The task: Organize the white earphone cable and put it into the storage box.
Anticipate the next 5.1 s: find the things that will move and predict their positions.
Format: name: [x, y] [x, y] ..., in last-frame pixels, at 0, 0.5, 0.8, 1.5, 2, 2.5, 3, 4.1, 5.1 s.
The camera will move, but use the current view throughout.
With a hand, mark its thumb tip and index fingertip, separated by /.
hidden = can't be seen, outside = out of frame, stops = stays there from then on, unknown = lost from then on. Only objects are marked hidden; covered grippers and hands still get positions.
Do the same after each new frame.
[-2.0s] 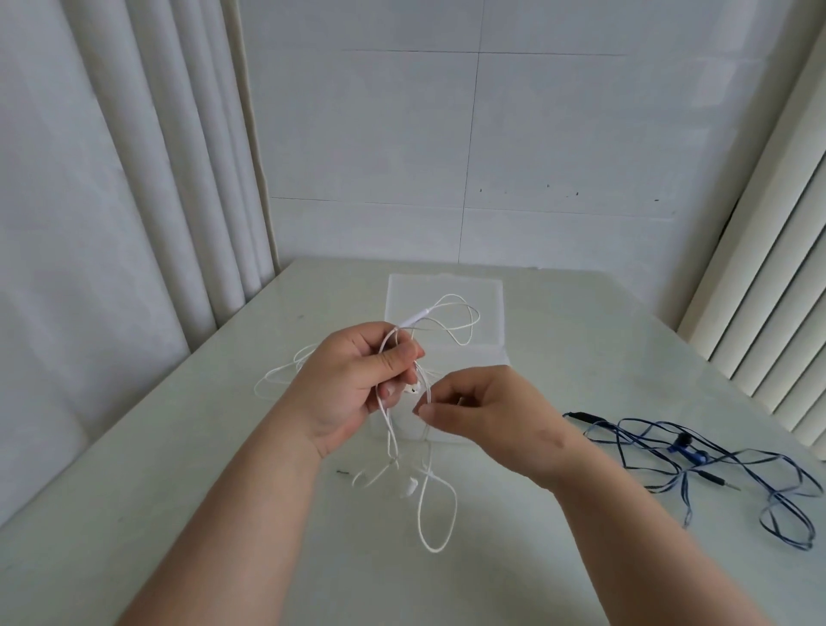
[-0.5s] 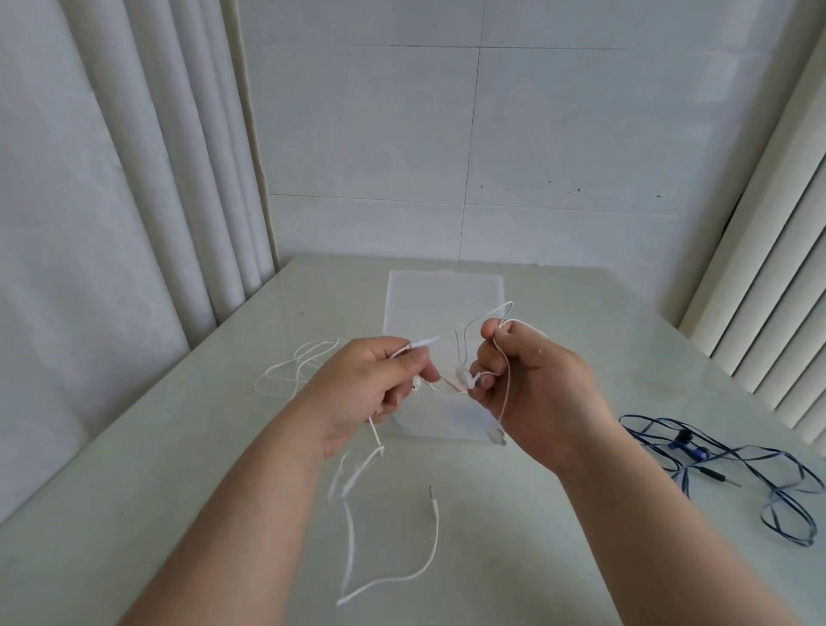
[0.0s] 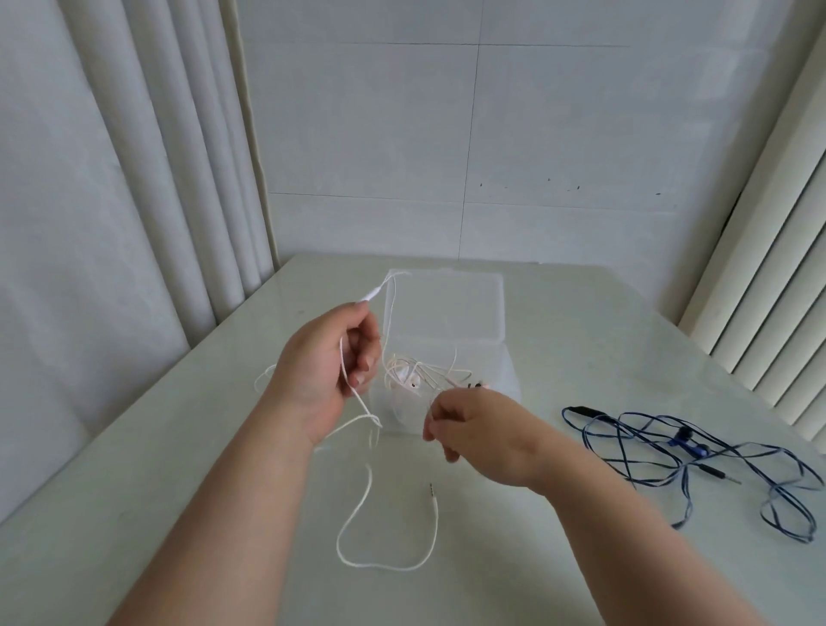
white earphones with white remote: [374, 387] [409, 376] [412, 345] [414, 361] [435, 309] [431, 344] [429, 338] [429, 370] [440, 368]
left hand: [365, 310]/[374, 337] [357, 308]/[364, 324] [336, 290]/[363, 308] [277, 280]/[302, 308] [306, 327]/[313, 307] [286, 321]/[264, 343] [267, 299]/[290, 296] [264, 322]/[281, 311] [425, 347]/[429, 380]
right hand: [440, 421]/[427, 440] [375, 449]/[399, 488] [416, 409]/[423, 440] [543, 309]/[538, 338] [577, 295]/[562, 340] [560, 318]/[545, 338] [563, 343]/[552, 353] [587, 306]/[569, 313] [462, 350]/[446, 326]

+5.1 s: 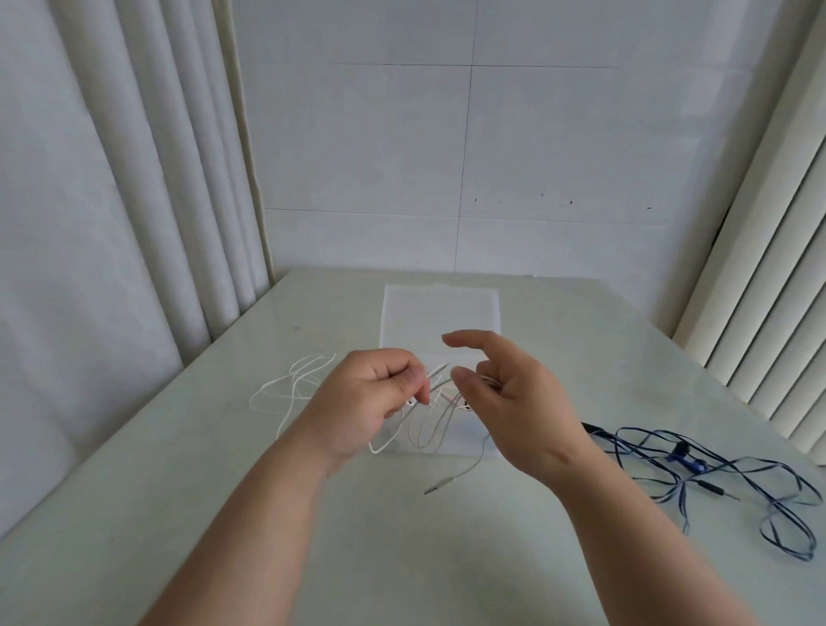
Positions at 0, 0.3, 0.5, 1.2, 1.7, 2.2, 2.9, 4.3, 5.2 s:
white earphones with white remote: [436, 387] [450, 376] [452, 381] [433, 364] [432, 341] [421, 353] [415, 357] [408, 363] [414, 368]
left hand: [421, 366]/[426, 400] [456, 400]/[437, 377] [461, 415]/[438, 397] [389, 359]/[401, 342] [333, 318]/[332, 307] [322, 312]/[330, 311] [321, 315]/[337, 319] [297, 320]/[305, 312] [314, 325]/[333, 320]
right hand: [458, 368]/[442, 344] [472, 349]/[473, 366] [477, 345]/[479, 360] [487, 350]/[485, 362] [523, 356]/[523, 373] [495, 365]/[537, 393] [493, 365]/[522, 395] [498, 357]/[520, 388] [525, 338]/[517, 374]

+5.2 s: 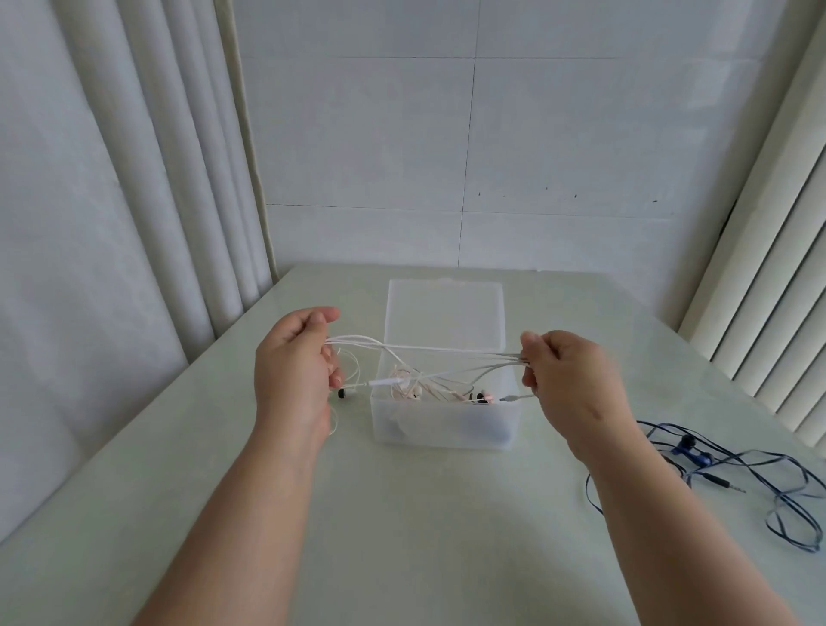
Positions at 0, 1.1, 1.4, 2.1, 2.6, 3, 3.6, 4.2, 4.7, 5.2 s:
white earphones with white remote: [419, 361] [466, 389] [464, 384] [450, 358] [446, 358] [410, 351] [413, 363] [414, 359] [433, 352] [427, 342]
left hand: [320, 319]/[338, 313] [498, 411]/[464, 390] [483, 395]/[472, 401] [437, 343]/[424, 375] [446, 365]/[416, 402] [389, 320]/[398, 348] [377, 310]/[411, 322] [374, 314]/[403, 318] [395, 317]/[401, 354] [389, 322]/[410, 337]
right hand: [530, 331]/[523, 367] [496, 327]/[513, 335] [484, 330]/[504, 338] [478, 341]/[470, 376] [493, 336]/[483, 371] [469, 356]/[458, 382] [390, 415]/[408, 399] [428, 404]/[446, 421] [453, 395]/[466, 386] [462, 346]/[445, 352]

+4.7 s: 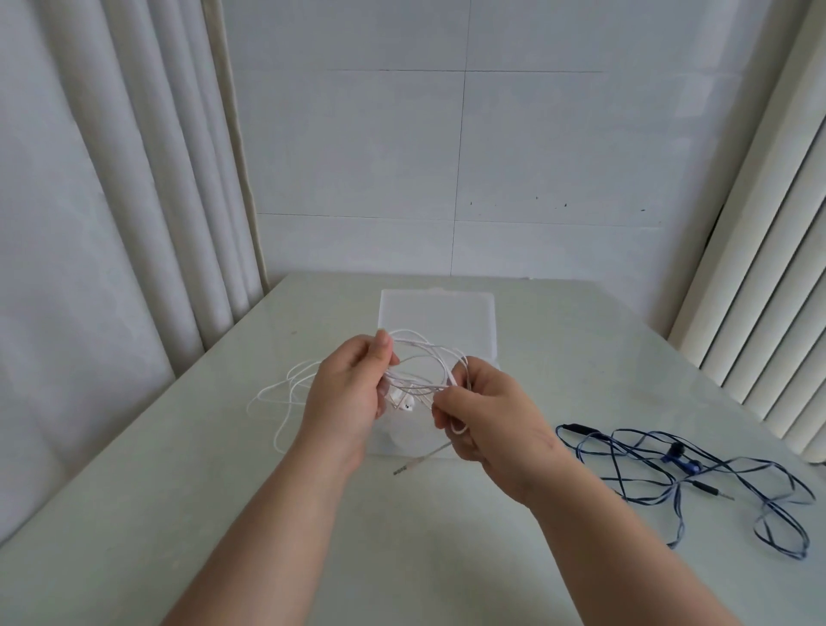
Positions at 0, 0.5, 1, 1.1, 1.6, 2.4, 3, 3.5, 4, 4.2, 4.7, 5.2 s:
white earphones with white remote: [422, 365] [402, 355] [410, 328] [413, 326] [419, 372] [433, 393] [411, 387] stops
white earphones with pink remote: [287, 391] [287, 391] [287, 391] [287, 391] [287, 391] [287, 391] [287, 391] [310, 388] [333, 412] [329, 424] [359, 432] [361, 443]
left hand: [385, 329]/[392, 366] [380, 334]/[400, 349] [368, 303]/[385, 320] [372, 302]/[389, 318] [387, 366]/[375, 394] [404, 383]/[429, 380] [397, 352]/[409, 330] [310, 402]/[323, 374] [323, 396]/[331, 411] [337, 384]/[346, 400] [372, 389]/[368, 378] [378, 386]/[369, 370]
right hand: [443, 407]/[456, 398] [453, 358]/[435, 364] [406, 352]/[426, 371] [419, 356]/[438, 375] [442, 385]/[462, 400] [450, 385]/[441, 383] [461, 379]/[443, 353] [445, 395]/[425, 384] [439, 397]/[422, 392] [439, 391]/[422, 389] [436, 400]/[414, 373] [402, 404]/[407, 410]

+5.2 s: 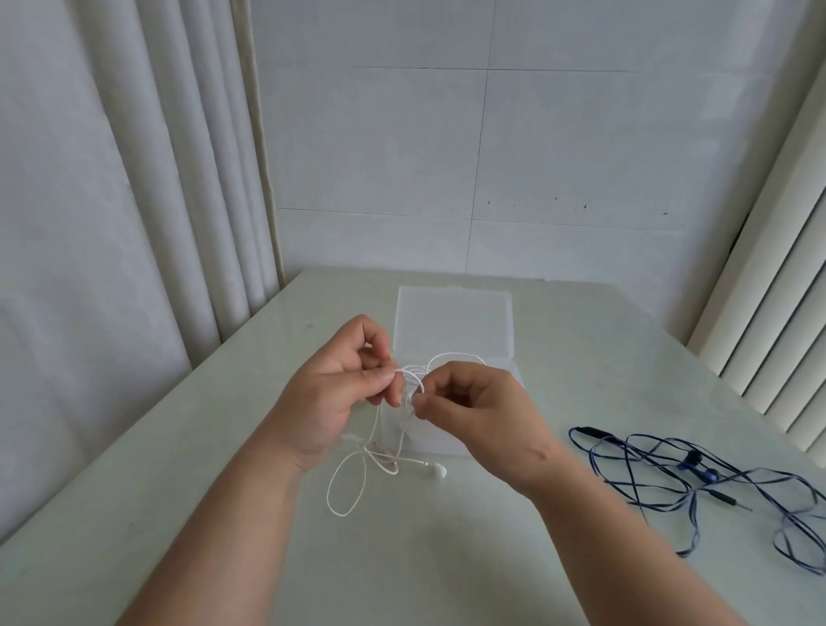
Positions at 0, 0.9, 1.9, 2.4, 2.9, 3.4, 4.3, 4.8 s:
white earphones with pink remote: [385, 426] [397, 459] [380, 432] [385, 425] [393, 410] [385, 395] [398, 336] [449, 309]
left hand: [395, 378]/[386, 363] [376, 352]/[372, 361] [371, 336]/[371, 347] [388, 334]/[403, 344] [380, 331]/[389, 339] [302, 317]/[308, 321] [287, 303]/[308, 320] [336, 313]/[351, 339]
right hand: [417, 397]/[421, 404] [560, 313]/[559, 328] [492, 382]/[466, 379] [429, 391]/[429, 395] [433, 406]/[434, 425] [469, 387]/[466, 416] [494, 368]/[499, 392] [545, 304]/[533, 317]

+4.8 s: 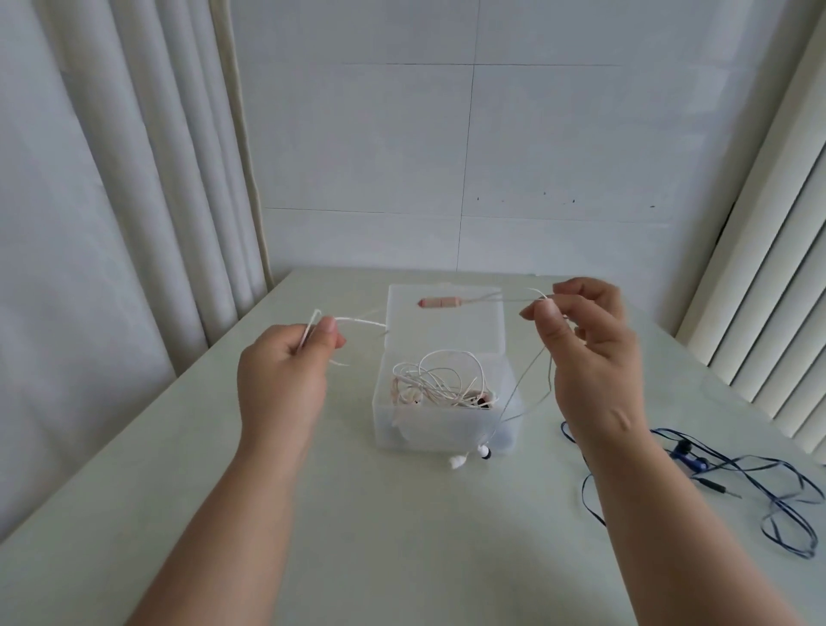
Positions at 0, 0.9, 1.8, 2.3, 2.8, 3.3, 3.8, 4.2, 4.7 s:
white earphones with pink remote: [436, 306] [457, 393] [403, 367] [412, 380] [401, 381] [420, 393] [417, 391] [441, 349] [440, 349]
left hand: [324, 313]/[340, 339] [465, 385]/[442, 330] [407, 364]/[414, 367] [414, 342]/[403, 355] [313, 317]/[326, 329] [335, 315]/[367, 334] [354, 315]/[387, 348] [385, 342]/[411, 313] [369, 319]/[409, 328]
right hand: [533, 299]/[522, 312] [483, 327]/[468, 339] [484, 343]/[498, 377] [421, 399]/[418, 392] [455, 417]/[474, 436] [469, 359]/[473, 385] [474, 347]/[476, 372] [477, 342]/[478, 373] [468, 351]/[470, 381]

